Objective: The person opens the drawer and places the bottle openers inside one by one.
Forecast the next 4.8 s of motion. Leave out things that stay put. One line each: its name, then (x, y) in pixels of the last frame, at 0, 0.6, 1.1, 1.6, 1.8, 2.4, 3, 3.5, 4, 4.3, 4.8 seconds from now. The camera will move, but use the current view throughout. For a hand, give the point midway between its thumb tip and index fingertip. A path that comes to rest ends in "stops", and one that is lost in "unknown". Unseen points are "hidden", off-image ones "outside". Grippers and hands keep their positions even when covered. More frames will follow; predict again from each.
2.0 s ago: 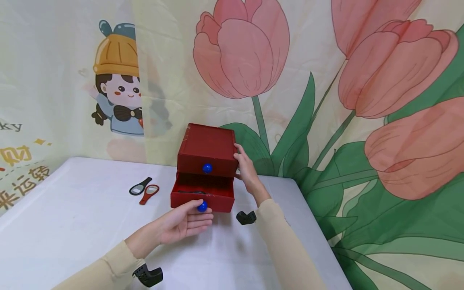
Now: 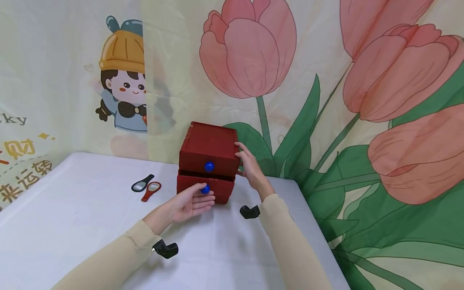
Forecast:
left hand: (206, 189) (206, 184) (206, 182) (206, 183) (205, 183) (201, 194) (200, 200) stops

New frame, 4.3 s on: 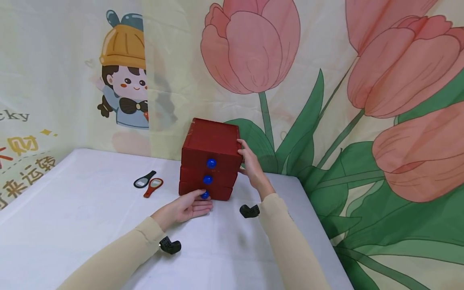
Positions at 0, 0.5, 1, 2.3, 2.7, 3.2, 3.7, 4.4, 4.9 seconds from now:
red bottom drawer with blue knob: (206, 192) (206, 193) (204, 195) (204, 203) (204, 205) (203, 207) stops
left hand: (204, 196) (203, 197) (203, 200) (201, 214) (201, 218) (201, 223) (201, 226) (196, 228) (176, 222)

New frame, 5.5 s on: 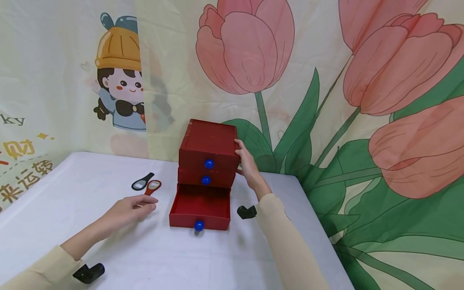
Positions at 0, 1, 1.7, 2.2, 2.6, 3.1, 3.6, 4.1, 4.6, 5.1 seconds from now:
red bottle opener: (152, 188) (152, 188) (152, 190) (153, 193) (155, 192) (157, 193) (165, 190) (183, 193) (201, 200) (208, 206)
left hand: (154, 205) (147, 191) (144, 194) (148, 196) (155, 196) (157, 197) (166, 193) (184, 197) (203, 204) (209, 208)

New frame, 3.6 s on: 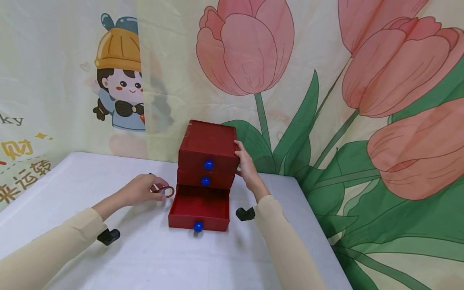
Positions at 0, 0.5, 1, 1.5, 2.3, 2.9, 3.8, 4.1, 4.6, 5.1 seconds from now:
red bottle opener: (164, 191) (182, 194) (200, 201) (208, 207) (214, 211) (214, 213) (210, 214) stops
left hand: (166, 194) (184, 197) (202, 205) (209, 209) (214, 213) (214, 212) (162, 192) (149, 185) (144, 183) (142, 183)

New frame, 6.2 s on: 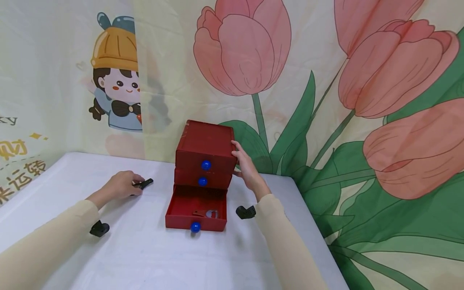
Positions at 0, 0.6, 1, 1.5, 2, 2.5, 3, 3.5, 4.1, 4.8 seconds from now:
black bottle opener: (143, 184) (148, 186) (158, 190) (174, 194) (190, 201) (192, 207) (191, 209) stops
left hand: (139, 188) (146, 189) (156, 193) (173, 199) (187, 204) (190, 209) (189, 211) (189, 212) (186, 202) (169, 204)

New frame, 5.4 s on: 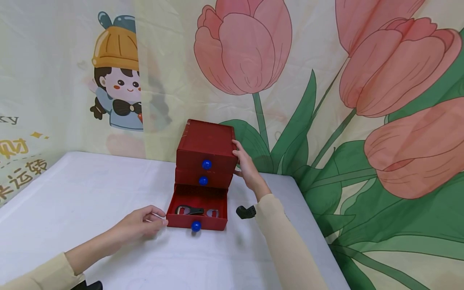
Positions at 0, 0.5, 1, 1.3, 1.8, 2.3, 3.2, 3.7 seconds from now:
red bottom drawer with blue knob: (198, 209) (198, 209) (198, 209) (198, 209) (198, 209) (199, 207) (199, 204) (200, 200)
left hand: (163, 222) (171, 231) (186, 231) (191, 230) (196, 228) (196, 224) (197, 215) (198, 207)

